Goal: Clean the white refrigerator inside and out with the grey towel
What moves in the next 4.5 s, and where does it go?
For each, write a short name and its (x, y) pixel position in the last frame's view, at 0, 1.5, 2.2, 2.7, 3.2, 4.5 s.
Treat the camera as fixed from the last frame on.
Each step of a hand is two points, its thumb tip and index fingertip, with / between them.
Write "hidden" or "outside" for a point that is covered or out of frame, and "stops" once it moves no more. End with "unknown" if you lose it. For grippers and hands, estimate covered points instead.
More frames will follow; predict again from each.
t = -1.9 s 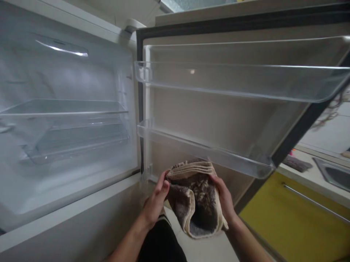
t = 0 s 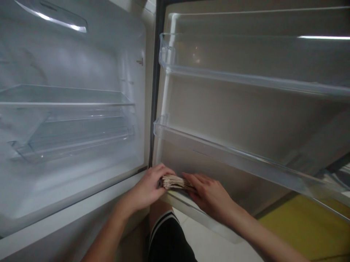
grey patterned towel: (176, 183) (172, 191) (168, 186) (210, 201) (169, 214) (176, 205)
white refrigerator door: (246, 116) (246, 116) (246, 116) (246, 116) (246, 116) (239, 113)
left hand: (166, 186)/(172, 179) (172, 199)/(168, 184) (173, 202)/(165, 197) (176, 202)/(166, 199) unknown
right hand: (190, 191)/(181, 178) (176, 194)/(171, 186) (168, 192)/(167, 191) (222, 205)/(215, 205) (177, 244)/(163, 219) (290, 176)/(271, 165)

